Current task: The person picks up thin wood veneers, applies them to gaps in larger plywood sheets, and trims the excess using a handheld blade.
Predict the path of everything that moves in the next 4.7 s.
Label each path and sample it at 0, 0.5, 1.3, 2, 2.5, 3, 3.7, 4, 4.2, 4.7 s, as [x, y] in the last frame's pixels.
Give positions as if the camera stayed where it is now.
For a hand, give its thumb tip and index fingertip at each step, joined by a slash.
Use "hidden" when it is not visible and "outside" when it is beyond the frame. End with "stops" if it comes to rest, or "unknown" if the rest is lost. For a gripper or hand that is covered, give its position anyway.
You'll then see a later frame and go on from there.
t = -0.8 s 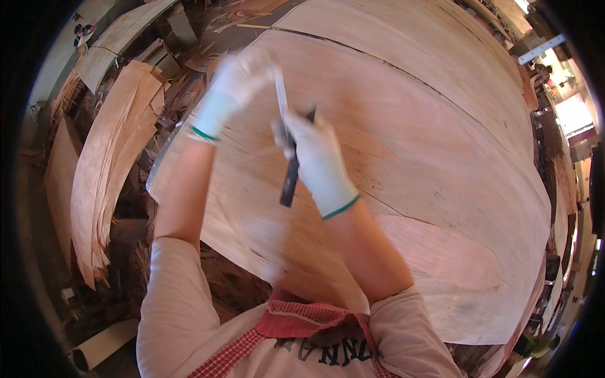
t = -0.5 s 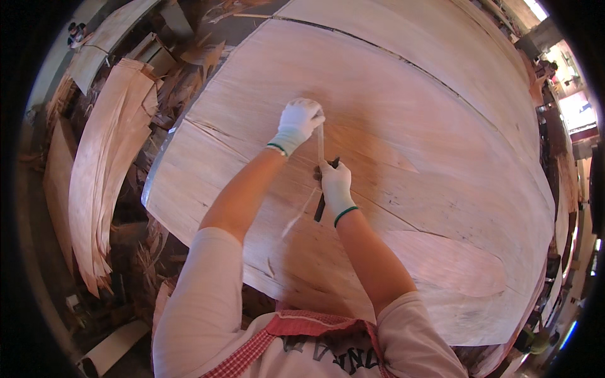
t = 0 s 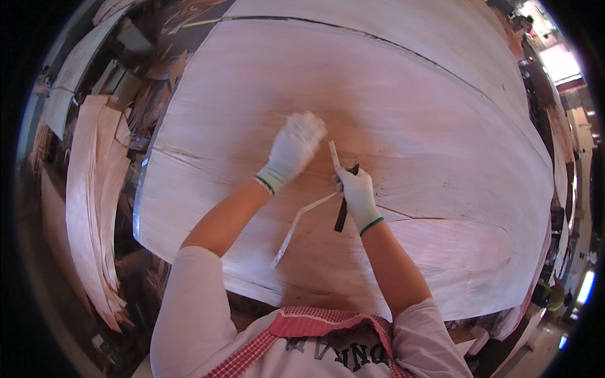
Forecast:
black-handled blade: [346, 200] [397, 187] [397, 271] [360, 301] [414, 283] [427, 304] [462, 278] [478, 280] [468, 280] [470, 270]
long white tape strip: [326, 198] [369, 185] [379, 256] [353, 269] [410, 281] [436, 282] [457, 276] [474, 275] [468, 263] [476, 242]
left hand: [316, 150]/[320, 134] [357, 141]/[362, 128] [375, 235]/[378, 226] [350, 227]/[350, 214] [433, 249]/[439, 228] [453, 247]/[457, 230] [453, 283]/[465, 267] [473, 278]/[472, 271] [471, 249]/[469, 247] [481, 219]/[484, 213]
right hand: [337, 167]/[336, 174] [396, 156]/[393, 161] [388, 263]/[391, 252] [358, 278]/[357, 279] [414, 279]/[413, 281] [435, 284]/[431, 287] [464, 274]/[462, 276] [476, 276]/[474, 276] [472, 265]/[469, 265] [477, 251]/[476, 253]

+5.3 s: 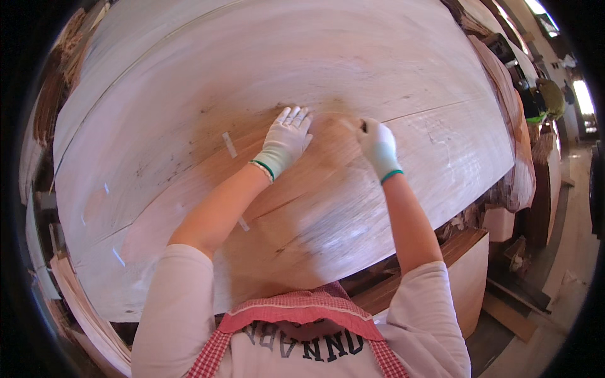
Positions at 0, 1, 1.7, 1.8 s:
black-handled blade: [364, 128] [411, 228] [171, 339] [168, 343]
left hand: [310, 134]/[310, 113] [308, 148]/[305, 132] [202, 377]/[197, 373] outside/[200, 376]
right hand: [357, 130]/[361, 131] [398, 199]/[400, 206] [160, 338]/[164, 336] [158, 342]/[161, 341]

